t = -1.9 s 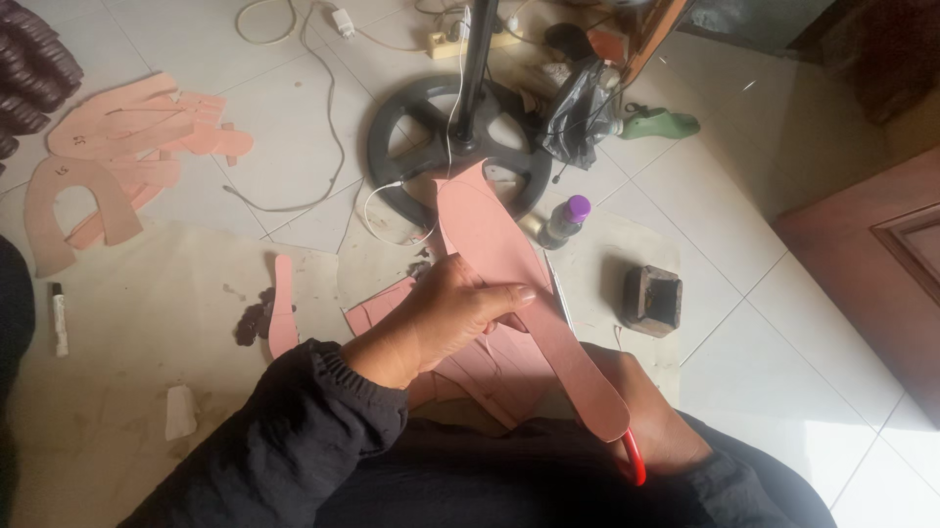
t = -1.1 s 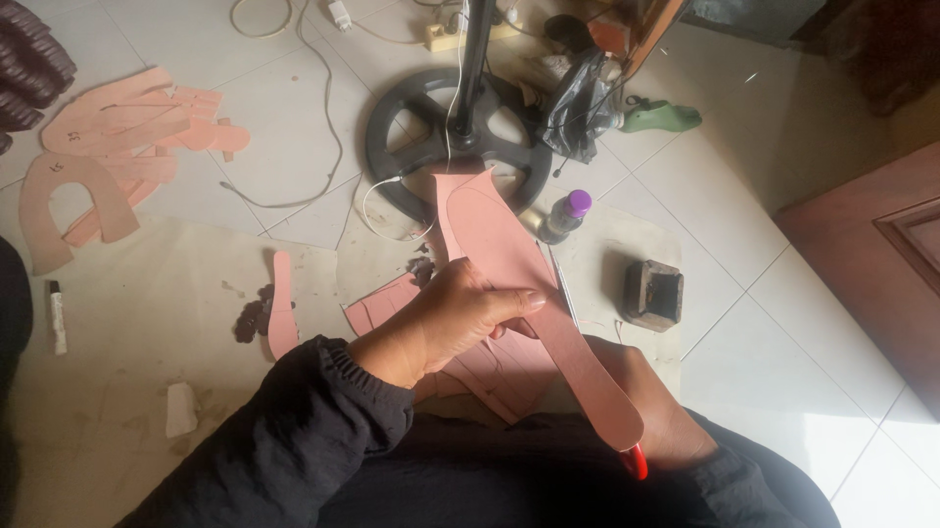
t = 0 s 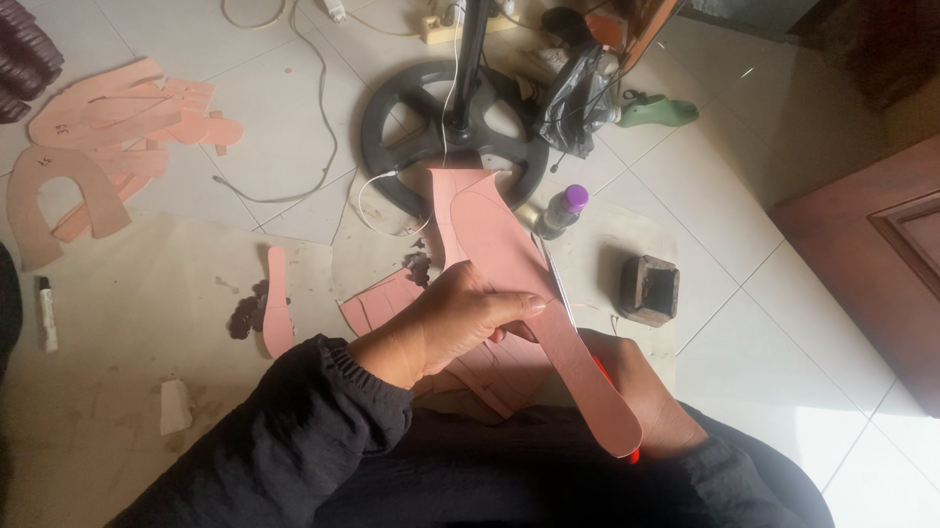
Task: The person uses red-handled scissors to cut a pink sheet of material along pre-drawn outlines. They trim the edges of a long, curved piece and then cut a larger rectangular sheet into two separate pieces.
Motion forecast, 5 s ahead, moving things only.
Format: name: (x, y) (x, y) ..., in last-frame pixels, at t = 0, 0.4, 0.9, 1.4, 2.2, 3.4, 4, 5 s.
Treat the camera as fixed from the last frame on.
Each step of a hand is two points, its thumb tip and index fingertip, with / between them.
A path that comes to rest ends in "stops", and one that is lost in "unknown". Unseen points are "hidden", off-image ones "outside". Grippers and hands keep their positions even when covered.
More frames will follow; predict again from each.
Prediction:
red-handled scissors: (577, 331) (571, 319) (567, 317) (570, 305) (579, 306) (567, 322) stops
long curved pink insole piece: (542, 311) (544, 314) (543, 315) (549, 309) (548, 340) (529, 354) (537, 357) (531, 365)
left hand: (540, 302)/(543, 315) (529, 281)/(515, 299) (527, 281)/(517, 296) (537, 273)/(525, 286) (545, 294)/(537, 289) (534, 277)/(544, 260) (536, 274)/(539, 266) (538, 286)/(547, 260)
right hand: (568, 378)/(569, 370) (556, 377)/(544, 341) (556, 364)/(548, 358) (549, 346)/(550, 344) (560, 333)/(543, 320) (558, 354)/(544, 358) (563, 349)/(555, 361) (562, 347)/(555, 360)

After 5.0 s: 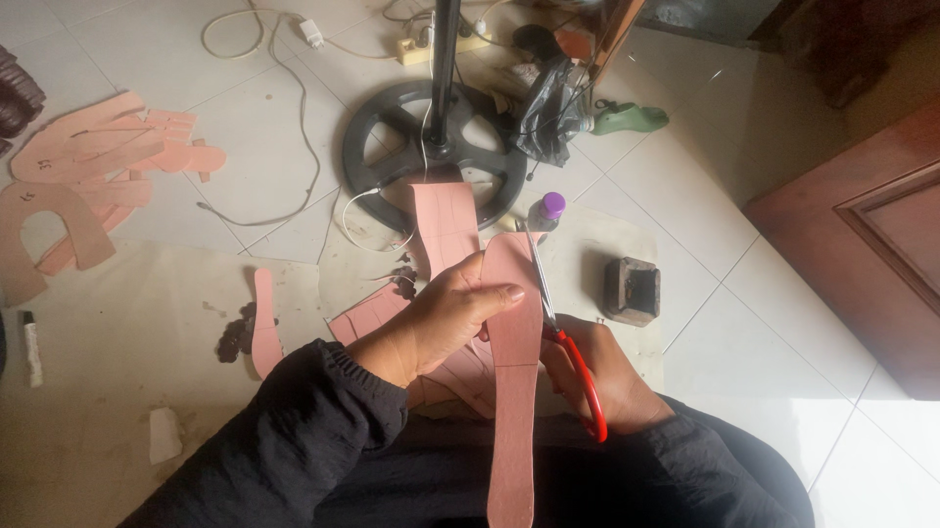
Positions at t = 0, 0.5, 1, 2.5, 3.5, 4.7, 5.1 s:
long curved pink insole piece: (515, 370) (507, 380) (509, 378) (487, 390) (472, 395) (436, 393) (427, 392)
left hand: (517, 292)/(526, 267) (521, 283)/(531, 275) (523, 281)/(531, 270) (527, 285)/(554, 277) (530, 293)/(543, 295) (515, 301)/(526, 302) (511, 306)/(528, 309)
right hand: (546, 350)/(540, 364) (536, 350)/(522, 324) (548, 352)/(542, 357) (532, 358)/(521, 336) (535, 357)/(526, 352) (556, 363)/(568, 369) (557, 365)/(566, 373)

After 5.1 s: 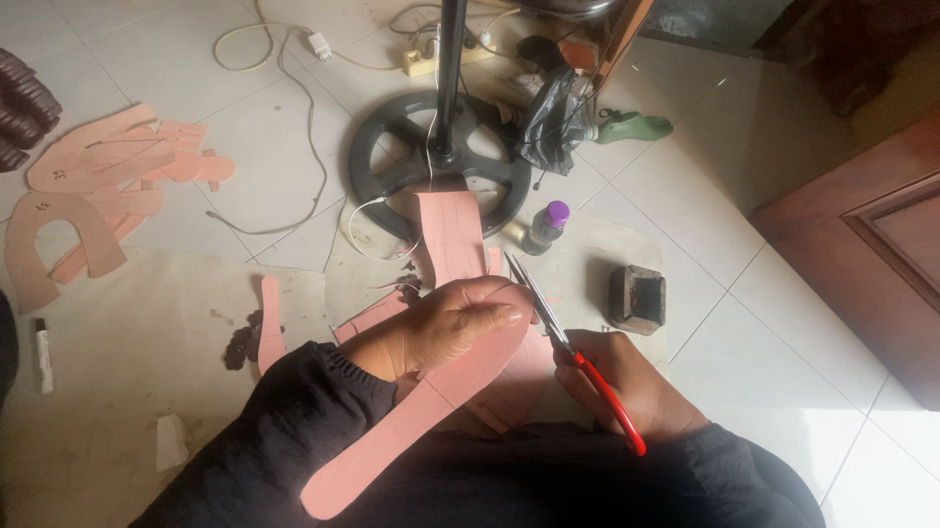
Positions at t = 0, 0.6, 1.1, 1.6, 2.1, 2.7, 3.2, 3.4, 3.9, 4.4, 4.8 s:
red-handled scissors: (564, 343) (559, 350) (556, 345) (568, 306) (641, 275) (568, 301) (537, 318) (544, 315) (559, 323) stops
long curved pink insole piece: (432, 400) (419, 405) (403, 399) (429, 431) (497, 242) (495, 248) (471, 285) (450, 309) (467, 393) (474, 398) (472, 402)
left hand: (516, 314)/(533, 317) (515, 328)/(533, 335) (509, 326)/(527, 330) (527, 399)/(551, 377) (498, 278)/(512, 274) (482, 255)/(494, 259) (445, 225)/(464, 225) (444, 209)/(459, 212) (522, 296)/(529, 299) (524, 300)/(519, 321) (521, 299)/(519, 319)
right hand: (563, 374)/(572, 381) (555, 381)/(568, 384) (555, 372)/(567, 383) (543, 354)/(538, 358) (586, 294)/(586, 304) (528, 327)/(535, 333) (511, 352)/(515, 356) (513, 348)/(517, 356) (543, 367)/(527, 343) (540, 365)/(530, 340) (544, 362)/(528, 350)

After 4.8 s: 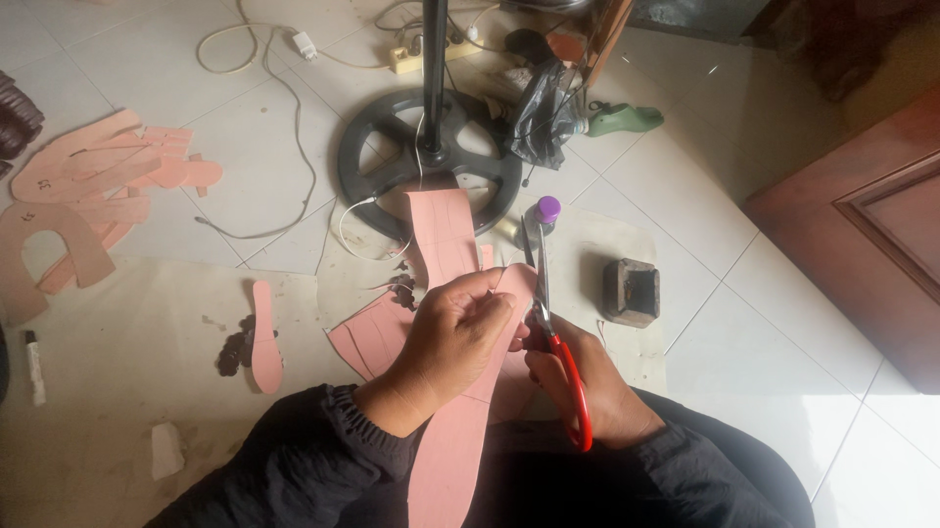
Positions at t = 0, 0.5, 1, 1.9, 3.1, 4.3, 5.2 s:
red-handled scissors: (545, 323) (549, 327) (585, 291) (546, 312) (576, 313) (574, 220) (526, 278)
long curved pink insole piece: (464, 402) (453, 401) (441, 271) (244, 325) (258, 339) stops
rectangular pink sheet with drawn outlines: (374, 336) (374, 336) (374, 336) (374, 336) (386, 323) (471, 150) (398, 174)
left hand: (511, 297)/(509, 318) (503, 299)/(494, 323) (421, 216)/(419, 224) (221, 345)/(224, 343) (383, 345)/(361, 359) (476, 247)/(493, 222) (465, 226)/(487, 231)
right hand: (536, 360)/(520, 348) (544, 361)/(550, 366) (557, 318)/(550, 334) (516, 337)/(543, 342) (548, 333)/(570, 353) (526, 256)/(541, 255) (498, 304)/(497, 305)

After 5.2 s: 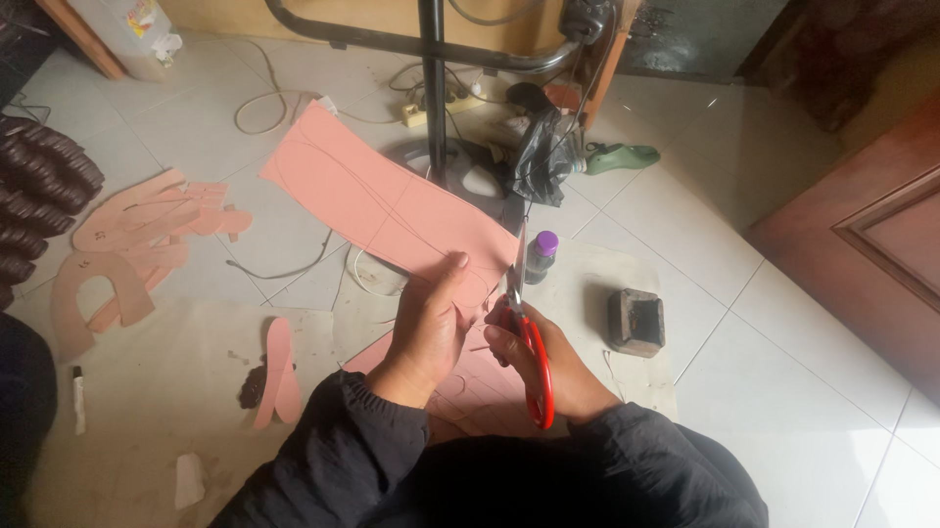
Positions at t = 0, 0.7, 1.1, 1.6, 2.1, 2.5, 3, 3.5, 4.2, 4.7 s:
red-handled scissors: (517, 305) (527, 314) (539, 311) (539, 311) (538, 308) (543, 308) (546, 310) (546, 311) (541, 319) (520, 328)
rectangular pink sheet with drawn outlines: (391, 214) (400, 257) (407, 266) (411, 278) (408, 287) (414, 283) (404, 280) (395, 265) (382, 247) (377, 232)
left hand: (457, 259)/(478, 263) (478, 287)/(484, 275) (497, 287)/(505, 284) (494, 298)/(494, 284) (491, 299)/(497, 290) (498, 301)/(503, 300) (490, 299)/(500, 293) (479, 299)/(486, 292) (462, 296)/(470, 294) (451, 271)/(461, 265)
right hand: (491, 330)/(492, 332) (505, 332)/(494, 322) (517, 326)/(508, 322) (516, 319)/(513, 323) (515, 320)/(517, 330) (518, 325)/(517, 294) (533, 329)/(533, 336) (531, 332)/(539, 341) (531, 346)/(544, 348) (510, 355)/(519, 359)

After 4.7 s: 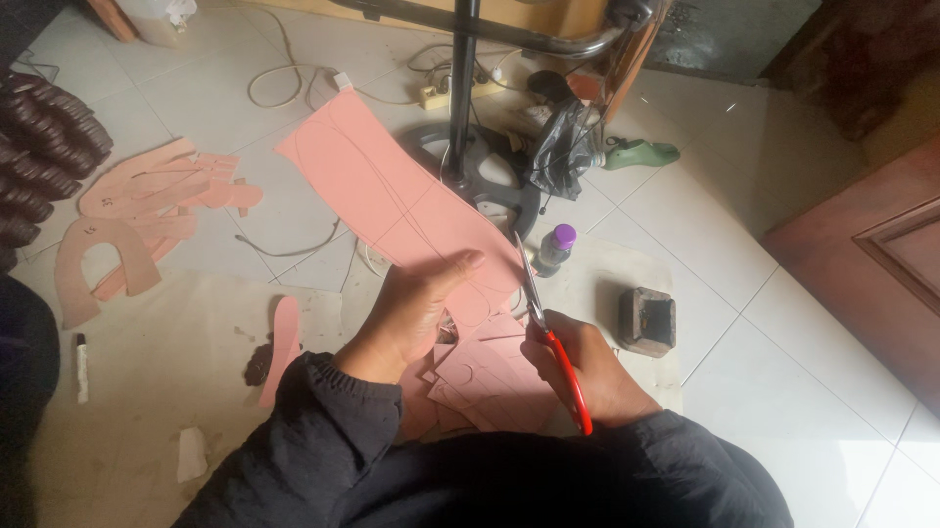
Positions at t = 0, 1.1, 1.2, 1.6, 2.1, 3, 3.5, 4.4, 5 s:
rectangular pink sheet with drawn outlines: (402, 214) (416, 222) (418, 222) (428, 223) (434, 224) (460, 245) (446, 239) (441, 239) (436, 238)
left hand: (474, 259)/(482, 254) (486, 274)/(492, 266) (485, 273)/(495, 268) (492, 280)/(503, 275) (495, 282)/(506, 270) (475, 254)/(485, 256) (459, 245)/(466, 241) stops
right hand: (528, 348)/(535, 353) (540, 353)/(544, 363) (539, 352)/(547, 366) (540, 354)/(548, 361) (542, 347)/(542, 355) (523, 375)/(526, 362) (523, 380)/(524, 367) (530, 370)/(531, 375) (535, 365)/(541, 375)

